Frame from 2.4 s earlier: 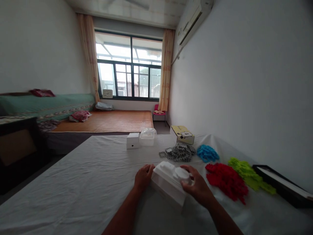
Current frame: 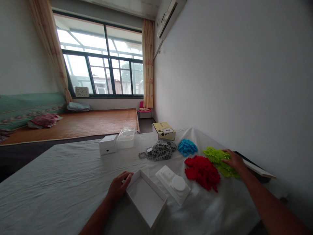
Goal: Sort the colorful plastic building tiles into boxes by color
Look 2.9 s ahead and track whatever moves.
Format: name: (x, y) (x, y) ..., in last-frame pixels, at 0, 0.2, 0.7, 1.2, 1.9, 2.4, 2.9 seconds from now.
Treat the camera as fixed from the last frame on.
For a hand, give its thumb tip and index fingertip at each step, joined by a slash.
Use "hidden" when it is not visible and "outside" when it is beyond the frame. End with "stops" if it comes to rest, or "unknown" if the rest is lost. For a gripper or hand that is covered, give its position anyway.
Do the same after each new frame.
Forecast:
handful of green tiles: (223, 157) (220, 153) (142, 194) (139, 191) stops
left hand: (132, 175)/(135, 176) (131, 176)/(134, 178) (129, 178)/(131, 184) (130, 177)/(133, 181) (133, 175)/(136, 177) (132, 175)/(135, 178) (130, 177)/(134, 181)
right hand: (222, 158)/(222, 151) (216, 155)/(217, 146) (141, 200)/(134, 177) (189, 170)/(185, 162) (223, 168)/(220, 159) (223, 166)/(221, 159) (211, 162)/(210, 155)

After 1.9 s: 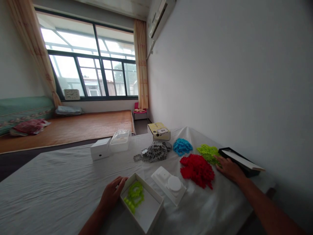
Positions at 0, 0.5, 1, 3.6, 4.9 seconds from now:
handful of green tiles: (215, 160) (216, 160) (211, 157) (145, 208) hidden
handful of green tiles: hidden hidden hidden (207, 150) (136, 214)
left hand: (127, 179)/(131, 181) (126, 179)/(130, 182) (124, 181)/(128, 186) (128, 178)/(129, 186) (123, 182)/(125, 191)
right hand: (217, 165)/(214, 156) (217, 164)/(216, 156) (205, 160)/(204, 153) (214, 159)/(204, 149) (146, 191)/(131, 199)

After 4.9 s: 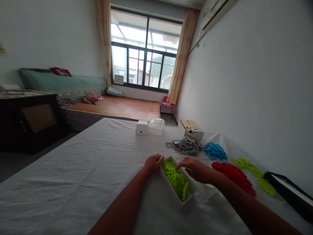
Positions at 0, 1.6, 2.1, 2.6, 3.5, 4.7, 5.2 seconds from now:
handful of green tiles: (242, 163) hidden (242, 157) (253, 167) (174, 173) hidden hidden
handful of green tiles: hidden hidden hidden hidden (254, 177) (256, 173) (248, 167)
left hand: (164, 156)/(163, 164) (169, 153)/(166, 162) (169, 153)/(167, 161) (167, 153)/(165, 162) (164, 155)/(165, 161) (168, 154)/(170, 157) (168, 153)/(170, 158)

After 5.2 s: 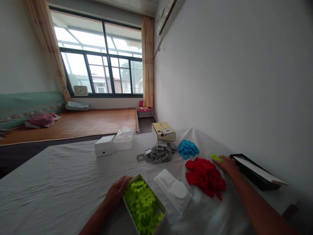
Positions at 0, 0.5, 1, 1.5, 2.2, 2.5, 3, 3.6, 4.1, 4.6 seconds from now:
handful of green tiles: (217, 158) (220, 161) (208, 153) (134, 209) (140, 214) hidden hidden hidden hidden hidden
green square tile: (228, 219) (228, 219) (228, 219) (228, 219) (228, 219) (228, 199) (228, 183) outside outside outside
left hand: (130, 178)/(136, 181) (129, 179)/(135, 184) (128, 182)/(132, 188) (123, 184)/(133, 183) (131, 194)/(134, 191) (131, 196)/(138, 191) (132, 194)/(138, 188) (120, 181)/(131, 180) (114, 176)/(125, 178) (113, 176)/(125, 179)
right hand: (213, 159)/(220, 158) (216, 162)/(223, 159) (204, 156)/(212, 152) (138, 205)/(137, 198) (157, 216)/(153, 207) (226, 177)/(223, 169) (226, 176)/(222, 173) (157, 182)/(156, 176) (143, 225)/(137, 213) outside

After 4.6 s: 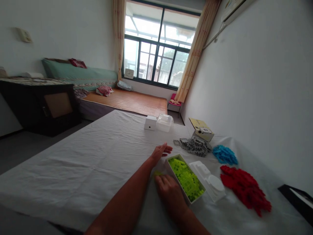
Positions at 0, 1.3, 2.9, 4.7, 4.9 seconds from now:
white cardboard box: (185, 180) (185, 180) (282, 195) (305, 205) (305, 205)
white molded plastic insert: (208, 180) (212, 170) (298, 187) (307, 197) (307, 197)
left hand: (167, 143)/(172, 150) (172, 149)/(176, 155) (175, 147)/(176, 151) (175, 149)/(176, 155) (174, 149)/(175, 154)
right hand: (161, 184)/(155, 179) (212, 180)/(215, 168) (286, 206)/outside outside (260, 177)/(261, 168)

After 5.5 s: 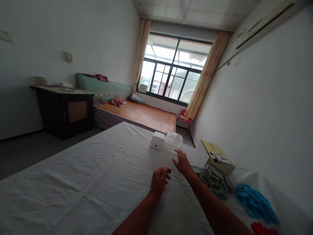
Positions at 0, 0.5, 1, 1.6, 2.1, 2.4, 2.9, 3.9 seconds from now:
clear plastic container: (173, 144) (172, 144) (173, 147) (188, 218) (207, 230) stops
clear plastic lid: (174, 138) (173, 139) (174, 142) (186, 201) (179, 205) (151, 190) (151, 205) (151, 205)
left hand: (167, 166)/(171, 171) (162, 162)/(166, 168) (164, 163)/(168, 169) (165, 164)/(169, 165) (166, 162)/(170, 159) (154, 153)/(156, 150) (152, 155)/(153, 151) (182, 195)/(187, 194)
right hand: (174, 159)/(173, 150) (171, 143)/(177, 138) (178, 146)/(181, 147) (211, 226)/(207, 214) (192, 220)/(195, 197) (150, 234)/(152, 202) outside/(148, 222) outside/(278, 233)

